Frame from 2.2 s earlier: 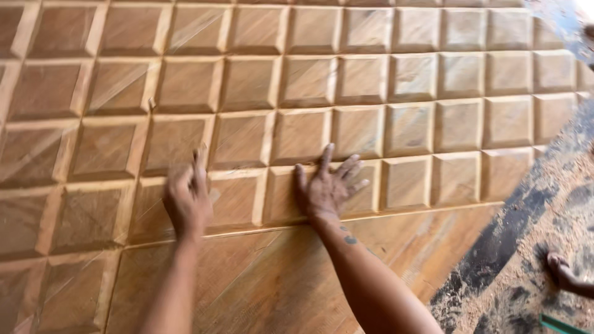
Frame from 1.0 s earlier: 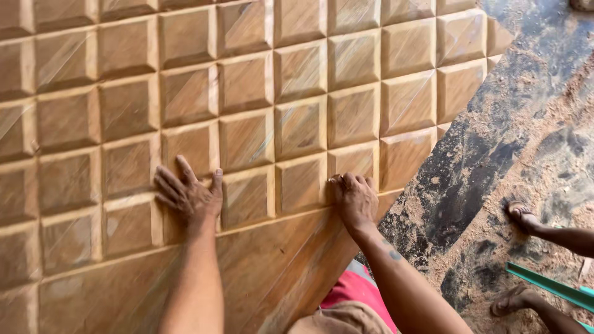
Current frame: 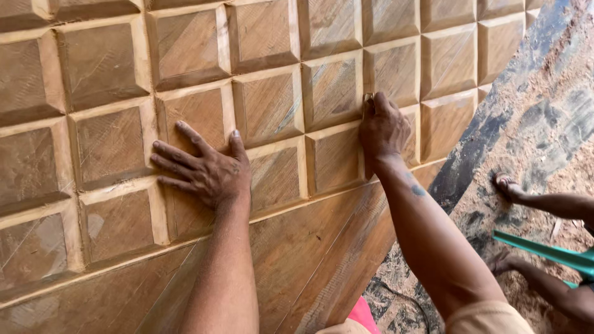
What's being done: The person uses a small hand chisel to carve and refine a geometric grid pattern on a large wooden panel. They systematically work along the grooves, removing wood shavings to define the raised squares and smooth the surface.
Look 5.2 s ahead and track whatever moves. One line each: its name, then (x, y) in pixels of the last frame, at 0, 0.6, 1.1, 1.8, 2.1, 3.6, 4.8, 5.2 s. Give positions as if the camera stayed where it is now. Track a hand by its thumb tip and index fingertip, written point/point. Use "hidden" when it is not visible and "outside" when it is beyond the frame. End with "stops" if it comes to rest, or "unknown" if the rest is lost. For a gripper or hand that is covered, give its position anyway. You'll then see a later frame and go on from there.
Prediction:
folded piece of maroon sandpaper: (368, 99) (367, 118) (367, 88) (364, 93) (363, 120) (270, 117) (81, 99) (67, 109)
left hand: (233, 133)/(176, 125) (231, 134)/(173, 124) (231, 134)/(173, 126) (230, 125)/(171, 119) (229, 126)/(170, 120) (231, 132)/(174, 124) (80, 108)/(41, 91) (85, 114)/(53, 99)
right hand: (367, 109)/(373, 117) (366, 111)/(368, 114) (365, 98)/(370, 109) (367, 96)/(371, 108) (367, 112)/(373, 126) (307, 32)/(353, 6) (288, 11)/outside (289, 11)/outside

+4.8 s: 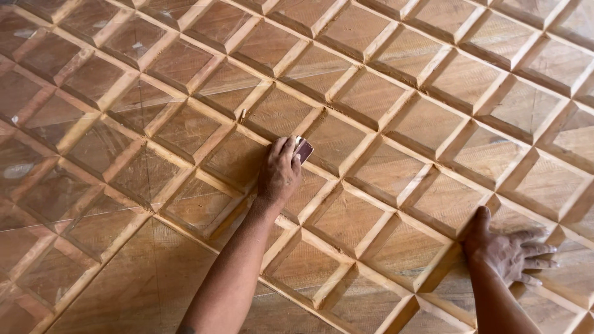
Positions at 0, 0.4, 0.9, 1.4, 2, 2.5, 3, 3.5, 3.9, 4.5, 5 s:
folded piece of maroon sandpaper: (301, 149) (289, 148) (278, 141) (294, 140) (297, 142) (318, 114) (308, 137) (312, 129) (315, 122) (320, 131) (318, 137)
left hand: (297, 155)/(290, 134) (296, 159)/(289, 140) (280, 149)/(281, 140) (290, 151)/(291, 143) (300, 142)/(300, 141) (314, 123)/(313, 121) (308, 141)/(309, 133) (313, 125)/(318, 123) (314, 123)/(321, 116) (317, 126)/(323, 122) (317, 131)/(323, 127)
right hand: (479, 204)/(548, 231) (478, 203)/(548, 229) (479, 205)/(548, 232) (435, 154)/(488, 162) stops

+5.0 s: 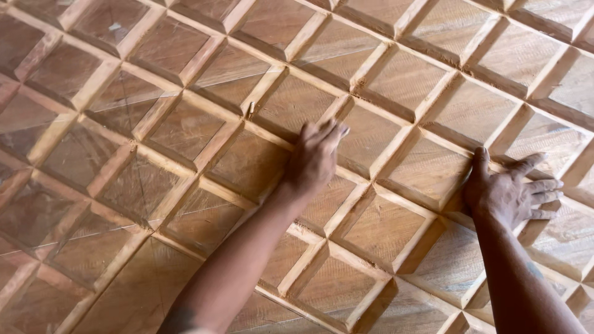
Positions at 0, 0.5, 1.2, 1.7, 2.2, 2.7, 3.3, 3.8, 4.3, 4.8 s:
folded piece of maroon sandpaper: (342, 131) (356, 97) (356, 97) (367, 87) (329, 139) (344, 113) (344, 125) (337, 136) (290, 151) (306, 173)
left hand: (342, 124)/(348, 120) (347, 113)/(349, 103) (347, 106)/(352, 97) (354, 101)/(358, 96) (327, 131)/(333, 128) (345, 108)/(344, 107) (337, 123)/(341, 110) (333, 123)/(336, 114) (290, 148)/(291, 151) (292, 173)/(298, 173)

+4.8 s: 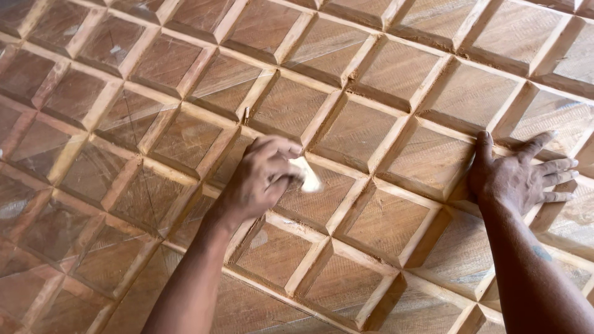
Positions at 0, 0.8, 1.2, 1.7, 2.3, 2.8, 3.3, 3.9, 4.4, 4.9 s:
folded piece of maroon sandpaper: (304, 174) (286, 185) (329, 203) (340, 194) (356, 194) (363, 188) (379, 195) (383, 189) (381, 195) (374, 190)
left hand: (290, 175)/(296, 175) (285, 178)/(284, 176) (321, 193)/(326, 187) (331, 190)/(329, 188) (332, 192)/(335, 197) (354, 196)/(348, 197) (341, 194)/(333, 185) (360, 205)/(363, 193) (364, 219)/(370, 205) (362, 206)/(364, 196)
right hand: (483, 132)/(556, 133) (484, 131)/(559, 131) (462, 156)/(491, 146) (359, 206)/(355, 199) (376, 200)/(372, 195) (376, 204)/(374, 195) (388, 202)/(385, 188) (384, 199)/(388, 196) (396, 195)/(399, 197) (379, 192)/(388, 189)

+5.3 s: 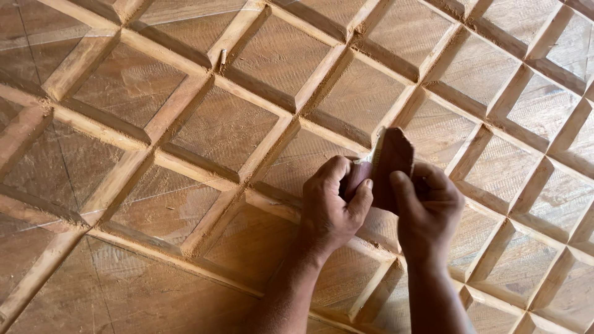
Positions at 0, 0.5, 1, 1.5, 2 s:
folded piece of maroon sandpaper: (382, 171) (398, 167) (391, 175) (412, 154) (406, 164)
left hand: (366, 176)/(353, 179) (377, 182)/(367, 166) (382, 180)/(352, 136) (397, 192)/(402, 151) (388, 183)/(382, 173)
right hand: (400, 175)/(403, 161) (400, 172)/(397, 167) (404, 181)/(388, 186) (408, 178)/(396, 164) (418, 174)/(411, 160)

